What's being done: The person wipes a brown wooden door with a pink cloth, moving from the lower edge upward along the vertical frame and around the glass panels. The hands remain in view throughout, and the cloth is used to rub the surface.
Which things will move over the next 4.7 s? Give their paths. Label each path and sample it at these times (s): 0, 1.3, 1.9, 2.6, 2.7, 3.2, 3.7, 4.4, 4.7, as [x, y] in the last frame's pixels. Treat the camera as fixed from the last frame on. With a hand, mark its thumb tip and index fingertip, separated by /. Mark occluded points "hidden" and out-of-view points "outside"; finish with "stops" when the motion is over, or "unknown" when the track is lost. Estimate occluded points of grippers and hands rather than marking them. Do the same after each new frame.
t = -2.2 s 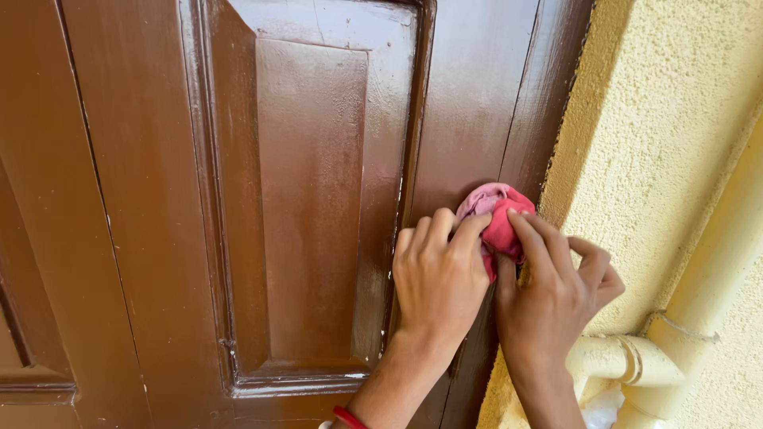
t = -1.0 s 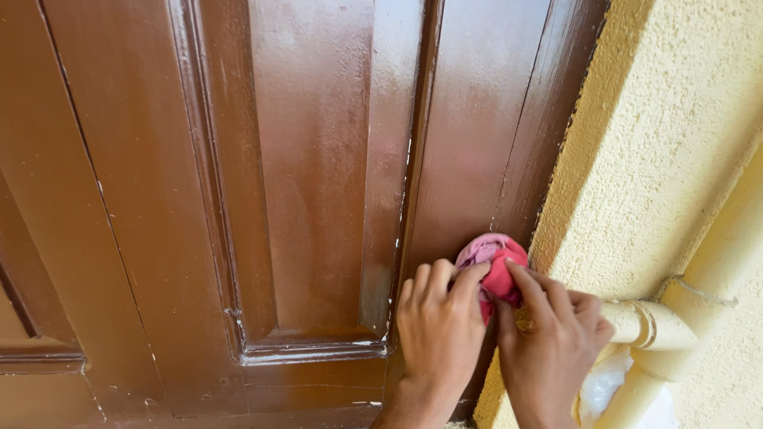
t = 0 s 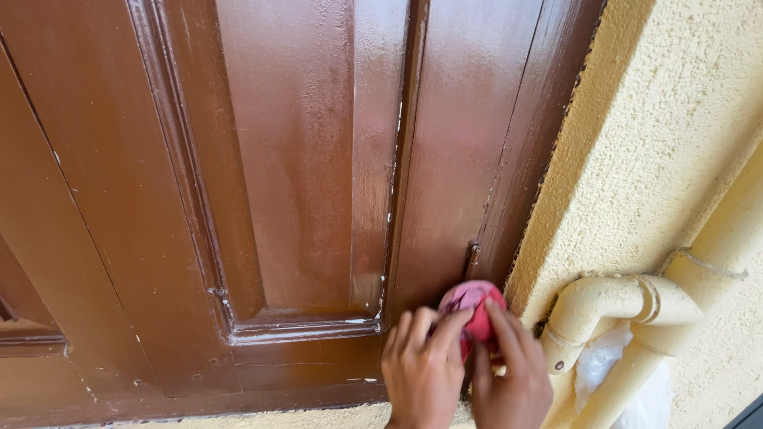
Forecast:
pink and red cloth: [475, 311] [477, 314] [468, 328] [469, 329] [475, 322] [475, 309] [479, 284] [479, 277] [471, 301]
left hand: [454, 329]/[464, 310] [458, 327]/[470, 305] [455, 339]/[466, 316] [456, 335]/[466, 320] [459, 335]/[472, 314] [458, 322]/[471, 305] [464, 302]/[474, 280] [460, 299]/[473, 270] [457, 325]/[470, 293]
right hand: [477, 339]/[489, 302] [482, 338]/[498, 300] [468, 345]/[488, 310] [469, 347]/[488, 312] [476, 342]/[496, 307] [477, 336]/[498, 299] [490, 313]/[504, 271] [482, 306]/[494, 257] [478, 326]/[492, 280]

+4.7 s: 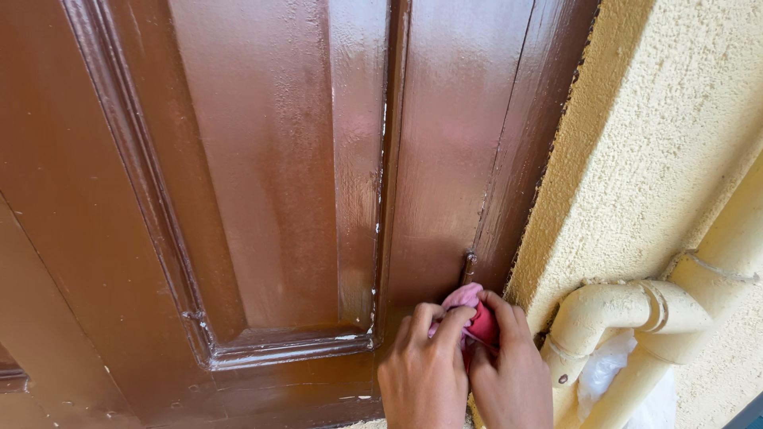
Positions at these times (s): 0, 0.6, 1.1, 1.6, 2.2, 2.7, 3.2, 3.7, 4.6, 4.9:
pink and red cloth: [469, 312] [469, 306] [447, 277] [444, 293] [445, 280] [453, 329] [469, 314] [481, 291] [471, 335] [460, 359]
left hand: [454, 340]/[467, 304] [458, 335]/[469, 305] [428, 309]/[441, 272] [428, 322]/[442, 283] [430, 306]/[441, 271] [438, 354]/[454, 318] [451, 339]/[464, 304] [464, 324]/[476, 287] [449, 367]/[462, 329] [435, 375]/[447, 351]
right hand: [477, 339]/[489, 289] [475, 337]/[487, 283] [457, 319]/[472, 263] [445, 331]/[464, 280] [445, 313]/[468, 267] [455, 359]/[472, 310] [473, 341]/[488, 295] [493, 326]/[500, 281] [478, 367]/[484, 327] [460, 380]/[468, 348]

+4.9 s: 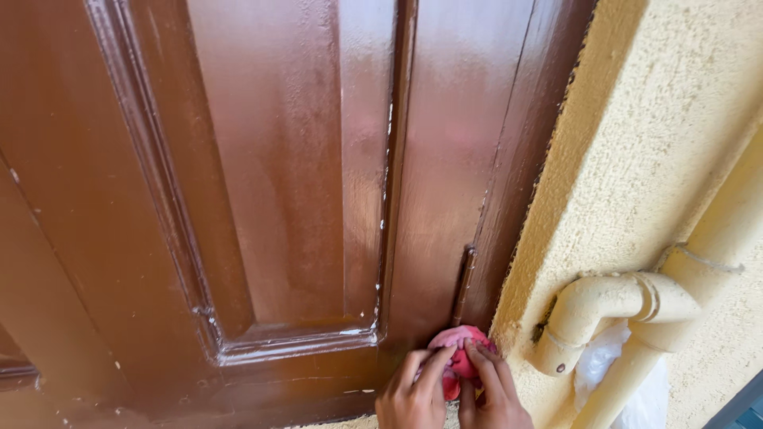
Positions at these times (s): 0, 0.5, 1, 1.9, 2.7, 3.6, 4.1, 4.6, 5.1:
pink and red cloth: [461, 353] [459, 366] [449, 393] [404, 386] [408, 385] [427, 318] [422, 374] [435, 261] [428, 334]
left hand: [437, 368]/[449, 345] [439, 383]/[451, 361] [429, 408]/[444, 376] [387, 406]/[395, 379] [400, 410]/[401, 376] [407, 348]/[415, 325] [405, 382]/[414, 359] [411, 279]/[421, 251] [405, 341]/[417, 317]
right hand: [461, 373]/[468, 342] [462, 387]/[471, 360] [450, 414]/[457, 381] [406, 416]/[413, 380] [409, 405]/[415, 367] [433, 349]/[442, 316] [422, 391]/[430, 356] [434, 282]/[454, 244] [432, 360]/[447, 315]

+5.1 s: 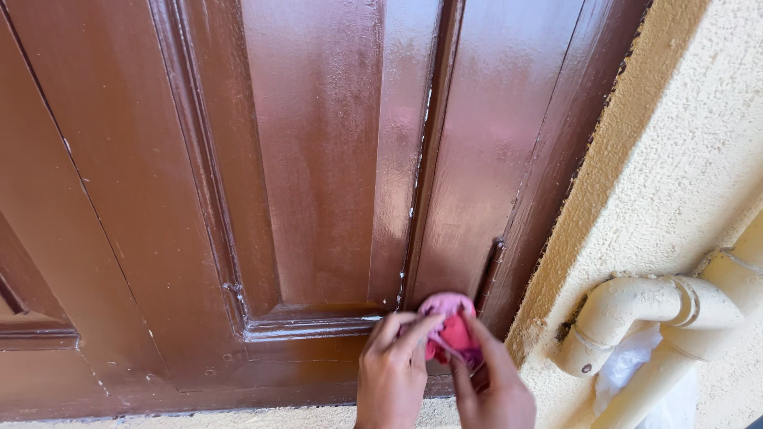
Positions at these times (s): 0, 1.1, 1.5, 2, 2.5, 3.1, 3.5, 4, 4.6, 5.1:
pink and red cloth: [448, 325] [469, 229] [461, 307] [469, 226] [482, 221] [523, 211] [517, 218] [534, 166] [520, 135] [496, 195]
left hand: [425, 331]/[438, 307] [442, 238]/[457, 218] [433, 304]/[448, 287] [442, 234]/[455, 213] [452, 242]/[465, 219] [500, 234]/[515, 208] [486, 244]/[505, 214] [504, 198]/[523, 163] [481, 168]/[505, 131] [464, 218]/[483, 184]
right hand: [450, 352]/[468, 308] [471, 270]/[496, 231] [459, 328]/[476, 290] [487, 255]/[495, 214] [500, 253]/[505, 215] [557, 236]/[549, 190] [520, 255]/[534, 200] [550, 207]/[556, 156] [536, 178]/[544, 123] [515, 228]/[518, 183]

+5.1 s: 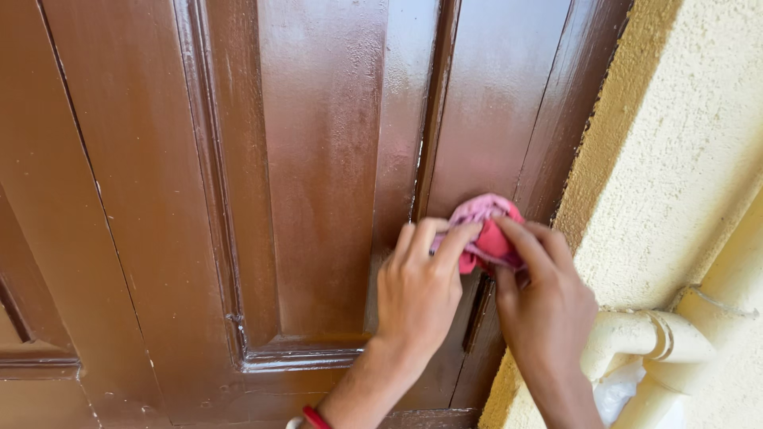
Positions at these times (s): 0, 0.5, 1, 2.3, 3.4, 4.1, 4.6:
pink and red cloth: [484, 232] [518, 142] [508, 247] [511, 177] [492, 143] [498, 175] [533, 77]
left hand: [455, 253]/[472, 223] [488, 168]/[509, 135] [480, 262]/[501, 238] [487, 201]/[500, 172] [479, 171]/[483, 141] [475, 203]/[487, 161] [471, 214]/[482, 173]
right hand: [502, 262]/[503, 222] [534, 178]/[544, 131] [520, 293]/[528, 241] [526, 215]/[533, 168] [519, 178]/[516, 121] [517, 202]/[515, 153] [549, 100]/[564, 36]

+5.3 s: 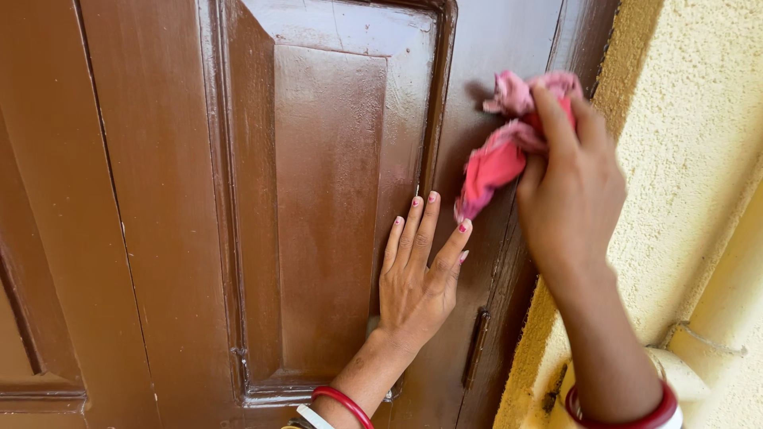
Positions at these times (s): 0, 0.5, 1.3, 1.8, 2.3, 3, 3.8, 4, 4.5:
pink and red cloth: [519, 129] [489, 205] [502, 138] [490, 153] [495, 96] [522, 81] [498, 59] [556, 12] [518, 18]
left hand: [462, 252]/[467, 220] [456, 242]/[446, 200] [438, 196]/[443, 145] [425, 206]/[427, 148] [451, 226]/[451, 158] [458, 217]/[454, 170] [457, 218]/[464, 179] stops
right hand: [543, 144]/[542, 93] [513, 224]/[480, 176] [491, 153]/[500, 118] [478, 193]/[467, 156] [487, 119]/[474, 102] [517, 114]/[505, 84] [508, 104]/[483, 70] [558, 30]/outside [535, 34]/[506, 29]

